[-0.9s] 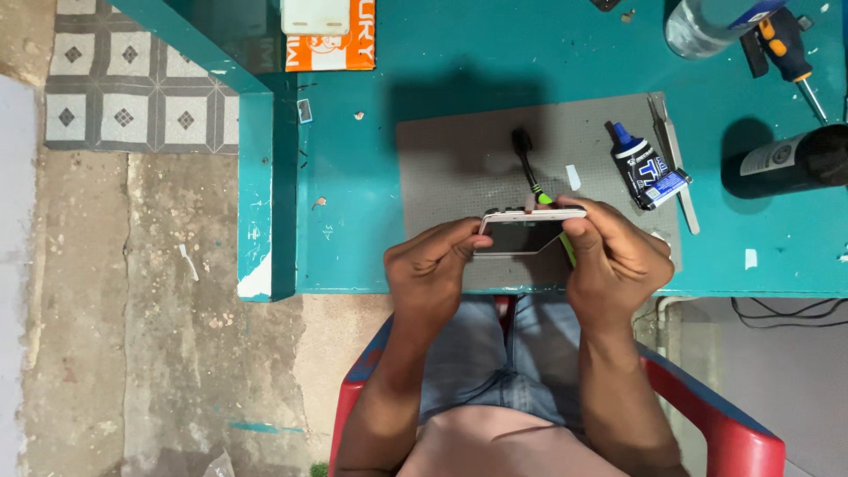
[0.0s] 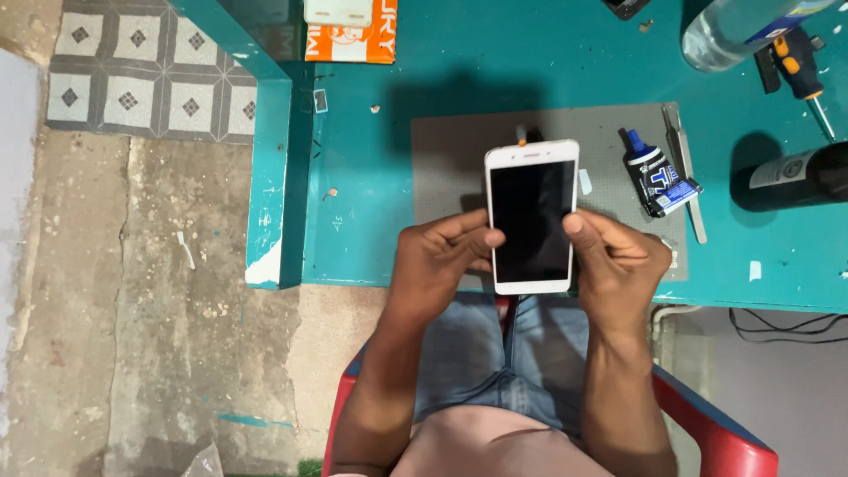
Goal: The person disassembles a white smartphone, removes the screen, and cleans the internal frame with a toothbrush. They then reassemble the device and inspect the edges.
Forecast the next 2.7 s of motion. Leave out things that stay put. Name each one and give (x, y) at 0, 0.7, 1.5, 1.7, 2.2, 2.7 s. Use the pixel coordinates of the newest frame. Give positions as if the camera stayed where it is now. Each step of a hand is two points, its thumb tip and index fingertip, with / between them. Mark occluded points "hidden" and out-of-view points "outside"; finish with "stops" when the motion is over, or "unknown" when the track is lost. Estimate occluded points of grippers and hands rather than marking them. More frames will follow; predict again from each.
white smartphone: (533, 217) (506, 202) (486, 197) (487, 198) (524, 232) (536, 275)
left hand: (496, 233)/(502, 218) (488, 223)/(497, 226) (491, 231)/(487, 241) (490, 234)/(486, 253) (467, 232)/(450, 210) (492, 264)/(492, 247)
right hand: (570, 219)/(569, 208) (563, 248)/(544, 274) (509, 276)/(512, 275) (512, 273)/(517, 277) (583, 287)/(597, 294) (590, 309)/(597, 265)

